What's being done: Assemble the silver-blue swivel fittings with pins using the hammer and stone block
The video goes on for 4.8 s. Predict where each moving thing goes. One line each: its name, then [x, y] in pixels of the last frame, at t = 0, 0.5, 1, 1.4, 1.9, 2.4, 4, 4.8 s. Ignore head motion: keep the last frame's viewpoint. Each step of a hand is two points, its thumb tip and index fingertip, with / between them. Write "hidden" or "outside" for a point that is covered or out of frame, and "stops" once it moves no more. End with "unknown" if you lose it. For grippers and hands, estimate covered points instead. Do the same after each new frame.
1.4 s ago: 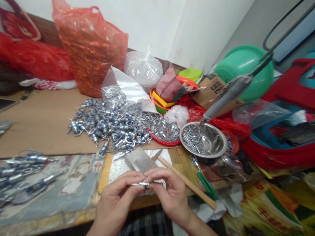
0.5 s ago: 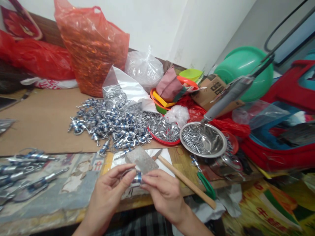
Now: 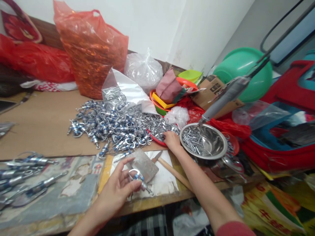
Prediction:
wooden-handled hammer: [179, 176] [179, 176] [179, 176] [178, 175] [178, 174] [177, 173] [180, 179] [188, 184]
right hand: [166, 137]/[162, 135] [169, 135]/[167, 136] [144, 164]/[139, 166] [144, 169]/[142, 172] [147, 163]/[144, 162] [169, 168]/[168, 161] [159, 161]/[156, 153] [142, 158]/[137, 159]

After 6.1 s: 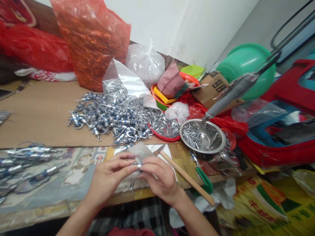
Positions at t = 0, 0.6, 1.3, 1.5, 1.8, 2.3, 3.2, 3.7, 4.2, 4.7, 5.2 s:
wooden-handled hammer: [185, 175] [185, 175] [185, 175] [185, 175] [185, 175] [185, 175] [185, 175] [185, 175] [185, 175] [181, 170] [174, 172]
silver-blue swivel fitting: [138, 165] [146, 170] [153, 176] [155, 178] [155, 192] [155, 189] [140, 170] [140, 170] [137, 167] [139, 169] [140, 171]
left hand: [136, 166]/[137, 164] [142, 174]/[144, 174] [151, 173]/[149, 172] [154, 177]/[153, 182] [154, 182]/[153, 188] [154, 183]/[154, 192] [140, 164]/[131, 148] [140, 163]/[130, 146] [139, 164]/[130, 146] stops
right hand: [143, 174]/[139, 169] [157, 182]/[149, 178] [155, 186]/[146, 185] [155, 185]/[147, 191] [168, 192]/[157, 192] [166, 195]/[155, 194] [163, 131]/[159, 131] [154, 146]/[150, 147] [145, 171]/[136, 166] [172, 163]/[171, 159] [168, 175]/[155, 160]

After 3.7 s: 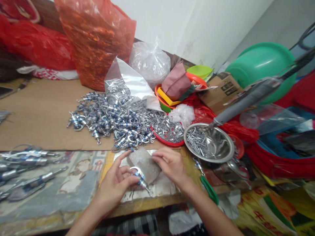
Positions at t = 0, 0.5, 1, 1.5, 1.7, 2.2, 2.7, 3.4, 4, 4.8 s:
wooden-handled hammer: [188, 182] [188, 182] [184, 179] [178, 184] [178, 180] [186, 182] stops
silver-blue swivel fitting: [141, 180] [137, 177] [140, 179] [141, 181] [141, 181] [141, 178] [144, 176] [138, 176] [147, 177] [142, 176]
left hand: [141, 174]/[131, 152] [140, 174]/[132, 152] [139, 175]/[132, 153] [140, 176]/[130, 152] [140, 176]/[133, 154] [138, 177]/[139, 175] [141, 175]/[144, 172] [140, 178]/[141, 159] [145, 181]/[143, 185] unknown
right hand: [157, 153]/[153, 154] [146, 183]/[137, 176] [176, 172]/[174, 167] [171, 188]/[158, 172] [169, 176]/[164, 161] [169, 137]/[167, 136] [170, 138]/[166, 136] [148, 176]/[139, 178] [157, 192]/[148, 189] [159, 153]/[155, 151]

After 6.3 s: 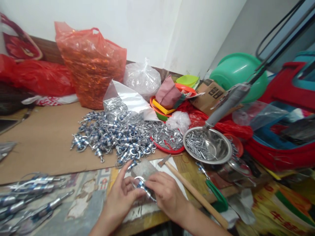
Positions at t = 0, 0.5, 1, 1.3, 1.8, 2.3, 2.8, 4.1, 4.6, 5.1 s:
wooden-handled hammer: [192, 190] [188, 184] [189, 201] [185, 199] [187, 185] stops
silver-blue swivel fitting: [143, 187] [144, 189] [145, 190] [146, 191] stops
right hand: [149, 185]/[141, 188] [180, 179]/[178, 172] [183, 200]/[168, 183] [177, 197]/[164, 181] [177, 151]/[171, 148] [166, 137]/[165, 138] [151, 187]/[150, 191] [159, 164]/[156, 163] [166, 142]/[164, 139] [151, 186]/[149, 188]

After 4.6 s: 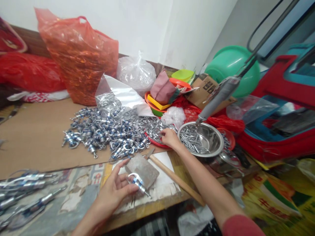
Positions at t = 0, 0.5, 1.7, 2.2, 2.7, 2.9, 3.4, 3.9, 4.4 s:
wooden-handled hammer: [175, 177] [175, 177] [178, 181] [173, 192] [167, 176] [174, 179] stops
silver-blue swivel fitting: hidden hidden hidden hidden hidden hidden [96, 149] [102, 157] [102, 157]
right hand: [161, 138]/[158, 134] [144, 179]/[142, 181] [177, 186]/[168, 169] [175, 197]/[165, 180] [164, 171]/[161, 165] [162, 147]/[159, 143] [160, 135]/[159, 137] [161, 146]/[159, 147] [165, 163]/[165, 159]

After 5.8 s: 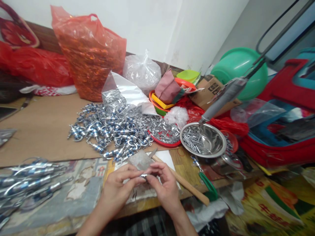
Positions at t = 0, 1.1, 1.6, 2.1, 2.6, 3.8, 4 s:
wooden-handled hammer: [179, 178] [179, 178] [179, 178] [179, 178] [179, 178] [181, 180] [179, 188]
silver-blue swivel fitting: [144, 176] [139, 178] [141, 181] [140, 179] [137, 174] [140, 180] [139, 180]
left hand: [143, 177]/[146, 176] [138, 177]/[130, 159] [139, 174]/[133, 159] [138, 174]/[128, 155] stops
right hand: [148, 178]/[150, 167] [149, 171]/[146, 169] [169, 138]/[164, 135] [146, 165]/[144, 169] [139, 183]/[139, 185] [174, 185]/[162, 171] [173, 188]/[159, 173]

